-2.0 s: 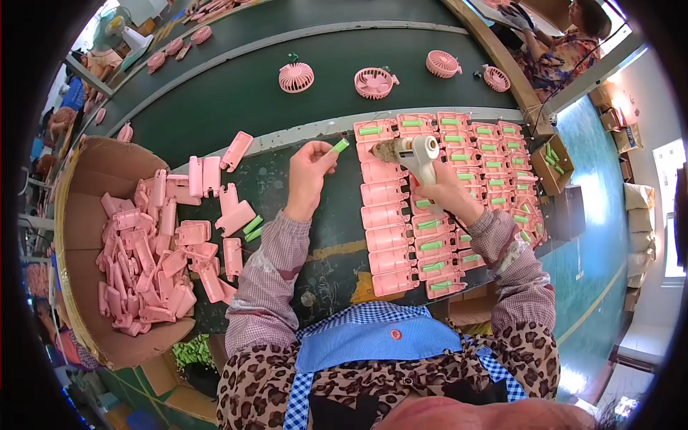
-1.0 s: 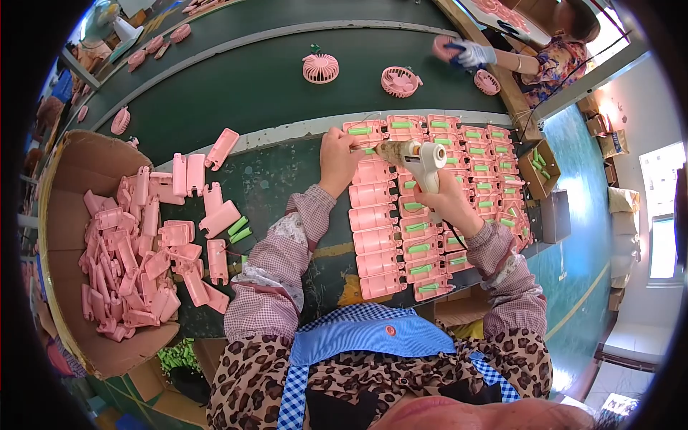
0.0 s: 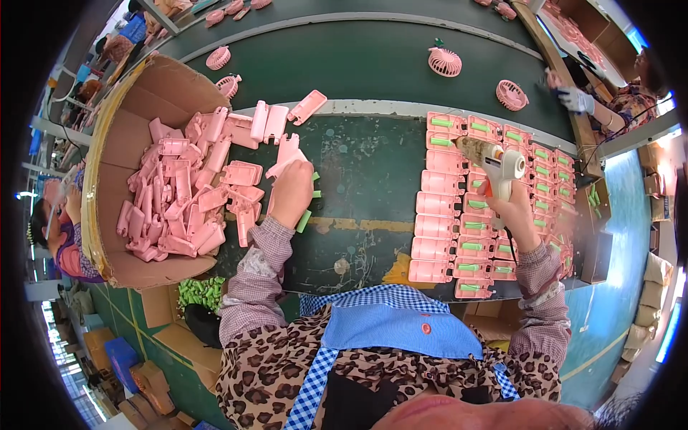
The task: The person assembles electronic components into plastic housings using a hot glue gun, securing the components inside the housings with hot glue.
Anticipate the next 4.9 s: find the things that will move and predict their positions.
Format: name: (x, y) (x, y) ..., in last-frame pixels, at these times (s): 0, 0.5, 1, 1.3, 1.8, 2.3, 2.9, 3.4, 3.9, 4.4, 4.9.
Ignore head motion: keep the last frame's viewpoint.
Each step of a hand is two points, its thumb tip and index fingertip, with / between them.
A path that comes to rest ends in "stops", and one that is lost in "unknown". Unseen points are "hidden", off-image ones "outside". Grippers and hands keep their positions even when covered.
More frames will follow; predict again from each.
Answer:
white hot glue gun: (496, 163) (490, 172) (477, 178) (487, 181) (489, 181) (487, 188) (499, 189) (488, 197) (477, 204) (494, 211) (487, 203)
green battery with wire: (314, 176) (299, 154) (403, 155) (436, 154) (442, 163) stops
green battery with wire: (315, 195) (315, 195) (315, 195) (315, 195) (315, 195) (315, 195) (315, 190) (340, 164) (391, 174) (441, 178) (442, 183)
left hand: (306, 176)/(308, 171) (293, 159)/(289, 150) (398, 156)/(398, 152) (434, 158)/(427, 153) (438, 165)/(435, 160) (428, 159)/(425, 150) (307, 188)/(308, 182) (329, 167)/(328, 161) (385, 176)/(385, 173) (436, 182)/(432, 175) (434, 183)/(432, 178)
right hand: (490, 200)/(488, 188) (485, 212)/(482, 201) (474, 215)/(477, 200) (483, 217)/(486, 202) (482, 214)/(484, 205) (481, 223)/(483, 214) (492, 228)/(487, 212) (480, 236)/(479, 224) (470, 240)/(474, 226) (482, 249)/(482, 236) (477, 238)/(479, 226)

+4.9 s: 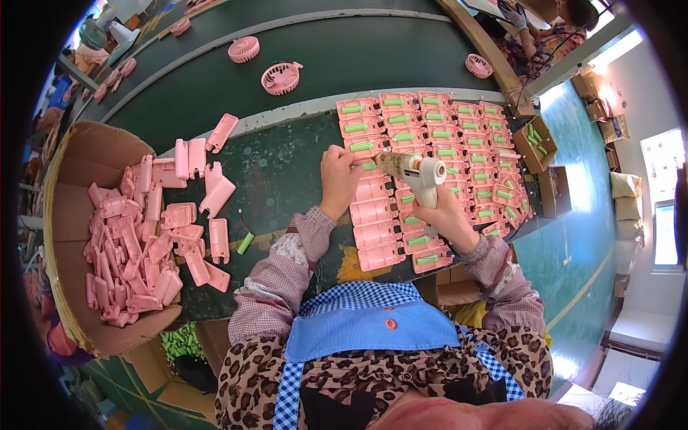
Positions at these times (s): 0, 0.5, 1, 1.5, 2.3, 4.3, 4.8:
white hot glue gun: (417, 172) (417, 181) (417, 176) (384, 177) (378, 195) (406, 203) (404, 214)
left hand: (360, 170)/(357, 165) (358, 169)/(354, 164) (349, 187)/(346, 180) (399, 209)/(403, 189) (390, 217)/(396, 209) (412, 227)/(415, 218) (416, 250)/(416, 237)
right hand: (416, 209)/(416, 197) (418, 219)/(420, 201) (417, 219)/(413, 198) (395, 224)/(388, 187) unknown

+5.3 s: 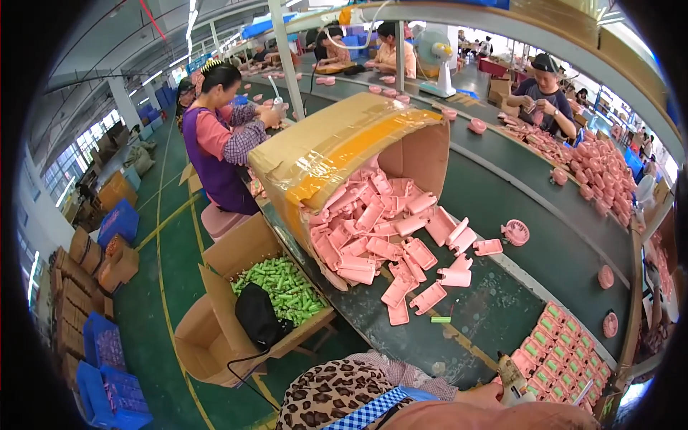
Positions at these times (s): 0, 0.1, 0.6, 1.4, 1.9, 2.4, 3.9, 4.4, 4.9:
white hot glue gun: (514, 385) (515, 379) (515, 391) (504, 383) (501, 402) (505, 408) (542, 388) (549, 393) (529, 398)
green battery with wire: (441, 319) (441, 319) (441, 319) (441, 319) (441, 319) (441, 319) (441, 319) (441, 317) (475, 334)
left hand: (511, 411)/(513, 400) (513, 408)/(513, 397) (506, 415)/(500, 411) (498, 404)/(503, 398) (489, 422)/(495, 415) (491, 424)/(498, 421) (482, 366)/(488, 363) (432, 320)/(435, 313) (464, 337)/(469, 330)
right hand: outside (529, 427)/(523, 419) (524, 383)/(519, 386) outside/(550, 426) (535, 427)/(533, 421) (482, 428)/(495, 411) (523, 403)/(528, 395) (532, 412)/(536, 398) (508, 416)/(515, 404)

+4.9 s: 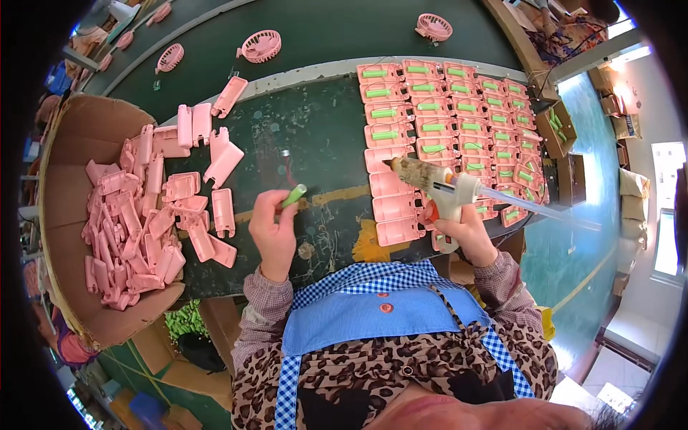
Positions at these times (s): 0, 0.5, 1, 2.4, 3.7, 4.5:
white hot glue gun: (441, 186) (435, 182) (446, 193) (460, 188) (445, 179) (442, 179)
green battery with wire: (294, 196) (360, 165) (389, 158) (380, 161) stops
translucent glue stick: (537, 210) (535, 211) (542, 230) (549, 224) (540, 203) (539, 207)
pink plastic housing: (224, 166) (224, 166) (224, 166) (224, 166) (224, 166) (259, 146)
left hand: (292, 204)/(286, 196) (354, 172)/(351, 163) (382, 164)/(382, 157) (248, 219)/(239, 213) (214, 179)/(185, 168) (265, 155)/(248, 135)
right hand: (436, 224)/(431, 204) (429, 219)/(426, 199) (437, 226)/(436, 209) (455, 224)/(445, 202) (445, 215)/(434, 191) (442, 215)/(432, 197)

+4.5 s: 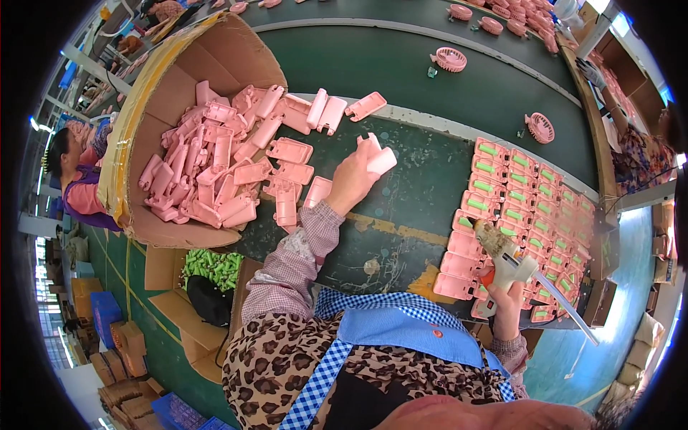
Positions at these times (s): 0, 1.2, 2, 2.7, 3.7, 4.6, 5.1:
pink plastic housing: (380, 162) (409, 207) stops
pink plastic housing: (369, 143) (369, 147) (417, 184) stops
pink plastic housing: (365, 105) (365, 105) (365, 105) (370, 102) (407, 150) (407, 150) (419, 160)
left hand: (374, 171)/(368, 147) (358, 151)/(358, 148) (400, 198)/(408, 187) (374, 119)/(372, 109) (350, 122)/(350, 100) (340, 129)/(336, 93) (417, 158)/(421, 142)

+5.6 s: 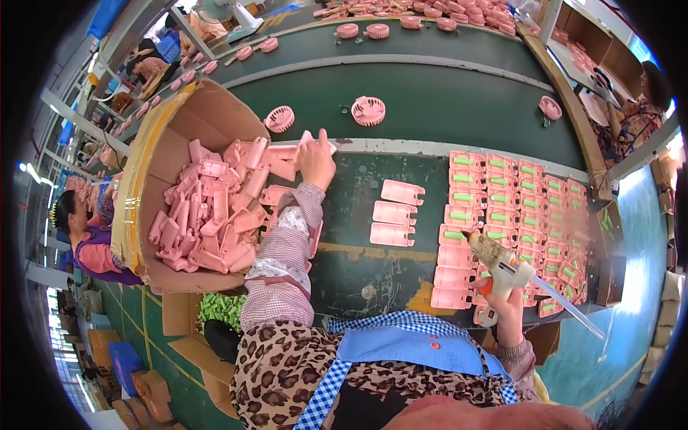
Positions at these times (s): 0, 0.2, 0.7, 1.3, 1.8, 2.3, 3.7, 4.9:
pink plastic housing: (326, 149) (328, 151) (317, 151) (355, 152) (405, 174) stops
pink plastic housing: (303, 144) (303, 144) (303, 144) (303, 144) (302, 128) (337, 151) (361, 179) hidden
pink plastic housing: (283, 166) (283, 166) hidden hidden hidden hidden (333, 156) (409, 144)
left hand: (322, 150)/(319, 132) (326, 151)/(325, 136) (320, 157)/(324, 149) (339, 146)/(339, 141) (316, 147)/(308, 124) (320, 162)/(326, 143) (316, 138)/(316, 136) (396, 148)/(399, 143)

